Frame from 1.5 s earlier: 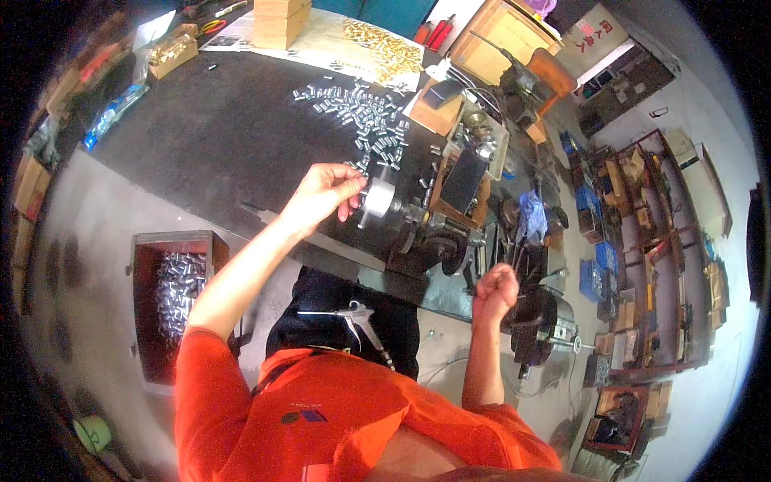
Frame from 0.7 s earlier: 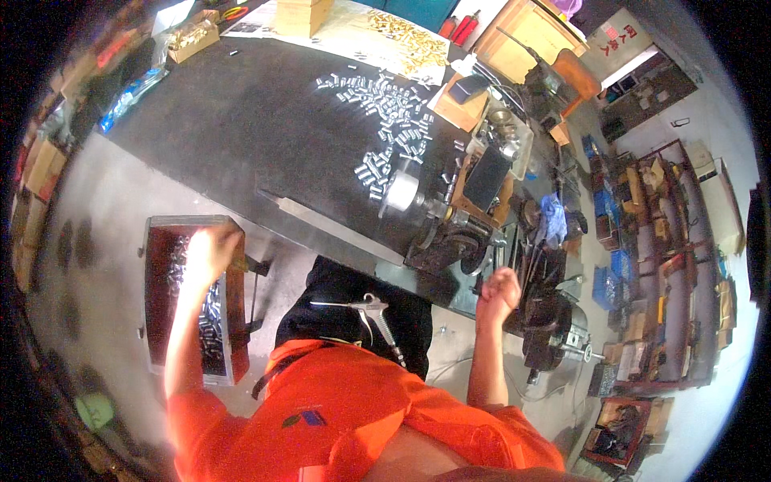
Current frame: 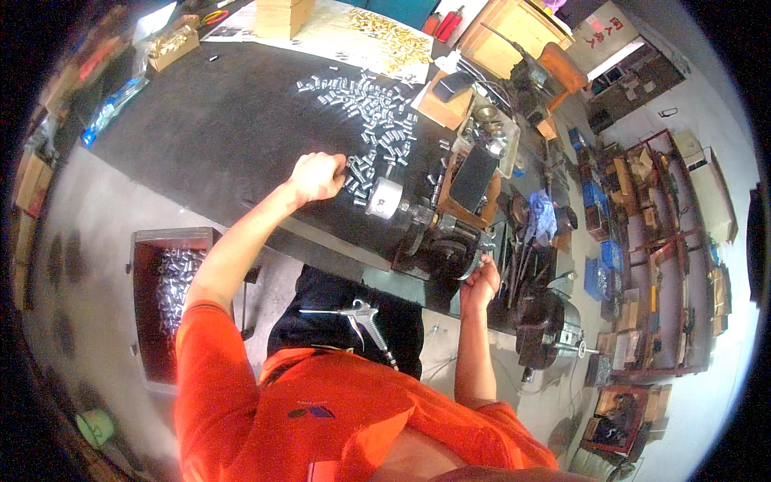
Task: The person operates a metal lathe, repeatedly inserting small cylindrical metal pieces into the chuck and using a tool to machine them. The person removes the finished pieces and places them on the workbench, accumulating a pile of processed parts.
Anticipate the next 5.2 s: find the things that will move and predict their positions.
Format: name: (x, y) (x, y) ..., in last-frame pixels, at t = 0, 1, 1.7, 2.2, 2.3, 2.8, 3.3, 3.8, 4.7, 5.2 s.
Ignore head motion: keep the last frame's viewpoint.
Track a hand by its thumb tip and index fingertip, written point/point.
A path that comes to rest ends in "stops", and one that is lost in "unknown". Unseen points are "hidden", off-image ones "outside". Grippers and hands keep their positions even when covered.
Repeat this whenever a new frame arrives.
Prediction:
small silver metal cylinder: hidden (373, 190) (370, 190) (372, 187) (368, 188) (367, 192) (330, 206) hidden hidden hidden
small silver metal cylinder: hidden hidden hidden hidden hidden hidden hidden hidden (355, 177) (372, 191)
lathe hand crank: (483, 253) (493, 263) (487, 261) (498, 259) (488, 260) (500, 250) (489, 234) (488, 258) (487, 253) (487, 259)
left hand: (338, 177)/(336, 173) (368, 193)/(371, 190) (364, 192)/(367, 188) (368, 193)/(371, 190) (364, 192)/(367, 189) (364, 189)/(367, 185) (328, 202)/(330, 201) (257, 223)/(256, 216) (346, 182)/(351, 177) (365, 189)/(373, 184)
right hand: (489, 259)/(481, 258) (519, 270)/(510, 275) (509, 272)/(504, 278) (533, 262)/(521, 267) (510, 273)/(502, 276) (538, 236)/(530, 238) (506, 218)/(499, 214) (498, 273)/(490, 276) (487, 266)/(485, 263) (496, 277)/(494, 277)

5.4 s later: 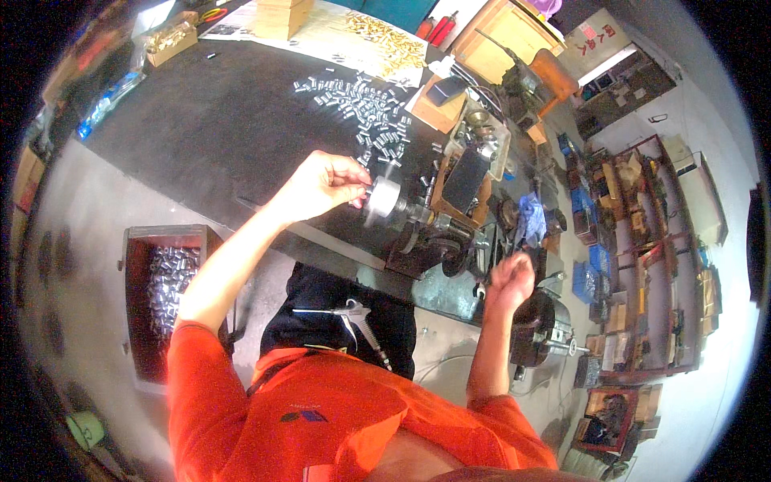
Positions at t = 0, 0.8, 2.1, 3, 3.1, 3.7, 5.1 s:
small silver metal cylinder: (369, 189) (370, 188) (342, 196) hidden hidden hidden hidden
small silver metal cylinder: hidden hidden hidden (354, 203) (352, 203) (373, 188) (372, 188)
lathe hand crank: (490, 259) (492, 259) (484, 239) (478, 250) (478, 250) (480, 255) (492, 245)
left hand: (363, 191)/(369, 186) (366, 192)/(369, 186) (343, 189)/(342, 191) (347, 207)/(350, 198) (347, 207)/(351, 197) (366, 190)/(371, 187) (368, 191)/(372, 185)
right hand: (525, 260)/(515, 267) (522, 261)/(516, 264) (502, 220)/(497, 218) (479, 258)/(474, 260) (479, 260)/(475, 261) (481, 271)/(481, 268) (530, 229)/(521, 231)

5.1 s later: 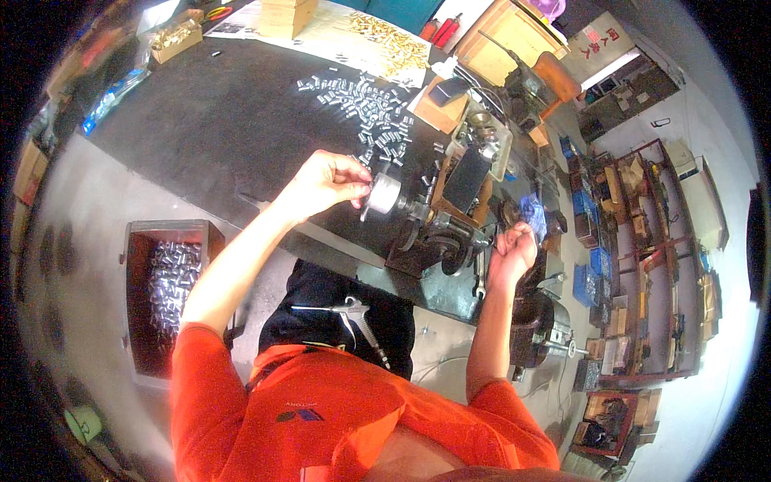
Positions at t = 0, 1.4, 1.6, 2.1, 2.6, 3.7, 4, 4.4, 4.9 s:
small silver metal cylinder: (370, 187) (298, 196) (238, 222) hidden hidden hidden hidden hidden hidden
lathe hand crank: (490, 243) (479, 250) (479, 250) (479, 250) (479, 250) (481, 252) (484, 258) (487, 240) (484, 260)
left hand: (366, 189)/(370, 183) (289, 194)/(292, 190) (232, 218)/(235, 216) (171, 297)/(167, 297) (344, 186)/(345, 181) (363, 185)/(367, 183) stops
right hand: (529, 229)/(520, 230) (555, 409)/(544, 414) (543, 414)/(616, 429) (539, 402)/(563, 415) (462, 335)/(458, 321) (482, 263)/(477, 251) (515, 270)/(508, 270) (497, 222)/(492, 215) (516, 266)/(510, 272)

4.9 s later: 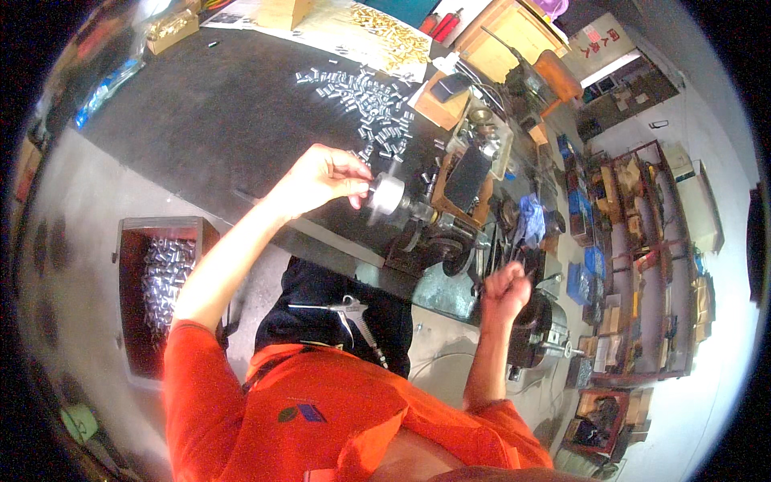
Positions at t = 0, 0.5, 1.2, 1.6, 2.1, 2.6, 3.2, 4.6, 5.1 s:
small silver metal cylinder: (372, 187) (376, 186) (377, 183) (369, 187) (226, 237) hidden hidden hidden hidden
lathe hand crank: (485, 261) (479, 250) (487, 237) (480, 258) (487, 265) (477, 243) (476, 250) (481, 260) (492, 257)
left hand: (367, 187)/(372, 184) (372, 188)/(376, 183) (369, 185)/(373, 179) (361, 183)/(365, 179) (221, 240)/(221, 241) (344, 178)/(349, 166) (349, 172)/(346, 168) (372, 180)/(372, 182) (372, 182)/(373, 182)
right hand: (517, 269)/(512, 274) (483, 249)/(479, 247) (502, 218)/(497, 217) (492, 271)/(486, 270) (527, 263)/(516, 265) (480, 247)/(476, 244) (478, 260)/(472, 256) (504, 270)/(496, 276) (528, 256)/(520, 261)

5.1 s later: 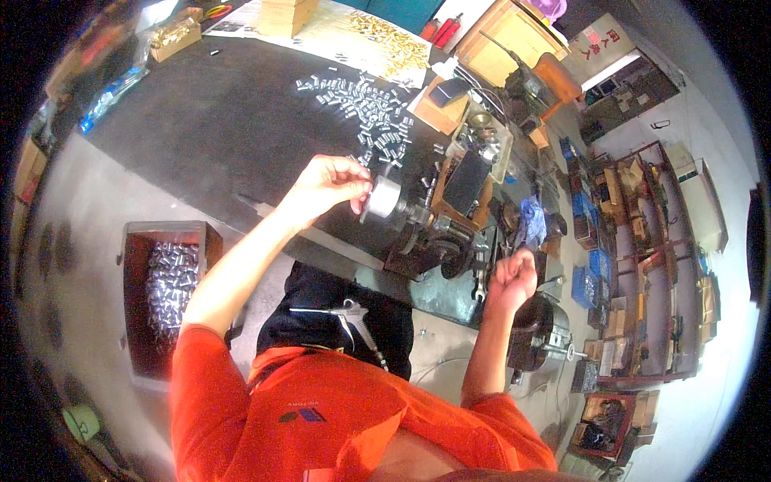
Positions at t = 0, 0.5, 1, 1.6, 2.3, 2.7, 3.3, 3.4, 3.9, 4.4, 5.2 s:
small silver metal cylinder: hidden hidden hidden hidden (350, 172) (368, 191) (370, 188) (376, 188) (369, 188) (372, 187) (363, 191)
lathe hand crank: (492, 259) (487, 240) (479, 250) (481, 261) (479, 258) (480, 256) (490, 245) (489, 241) (491, 259) (493, 247) (489, 259)
left hand: (369, 186)/(370, 186) (372, 182)/(373, 182) (372, 183)/(373, 183) (193, 265)/(191, 264) (351, 171)/(347, 169) (362, 187)/(367, 183) (365, 190)/(370, 186) (368, 189)/(372, 187) (364, 191)/(369, 186) (367, 192)/(371, 185) (359, 186)/(364, 181)
right hand: (527, 257)/(519, 262) (507, 220)/(499, 219) (481, 254)/(477, 256) (490, 277)/(485, 281) (482, 272)/(475, 272) (482, 271)/(476, 269) (523, 228)/(517, 226) (511, 224)/(504, 217) (524, 256)/(515, 257) (529, 240)/(522, 238) (528, 254)/(519, 253)

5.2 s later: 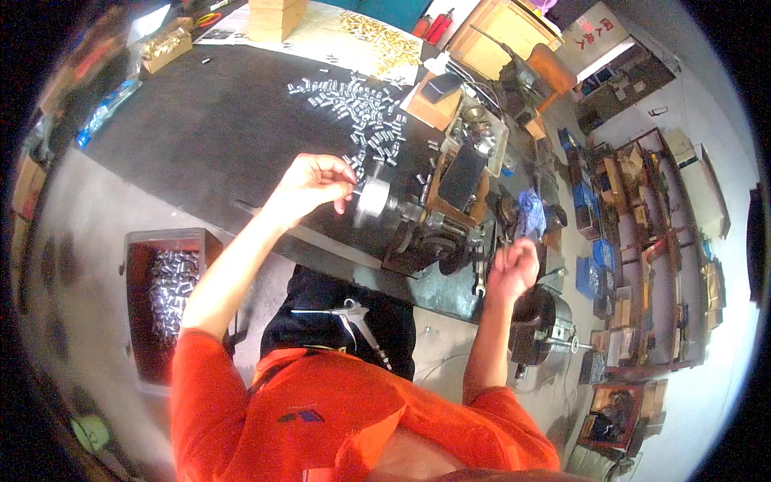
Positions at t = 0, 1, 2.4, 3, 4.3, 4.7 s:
lathe hand crank: (488, 254) (479, 251) (479, 260) (480, 242) (485, 235) (478, 250)
left hand: (352, 186)/(357, 182) (274, 223)/(278, 216) (356, 192)/(364, 187) (359, 193)/(364, 187) (359, 186)/(362, 182) (361, 186)/(363, 184)
right hand: (527, 247)/(518, 246) (484, 267)/(478, 266) (500, 274)/(494, 273) (484, 239)/(478, 238) (512, 213)/(505, 212) (482, 263)/(477, 267)

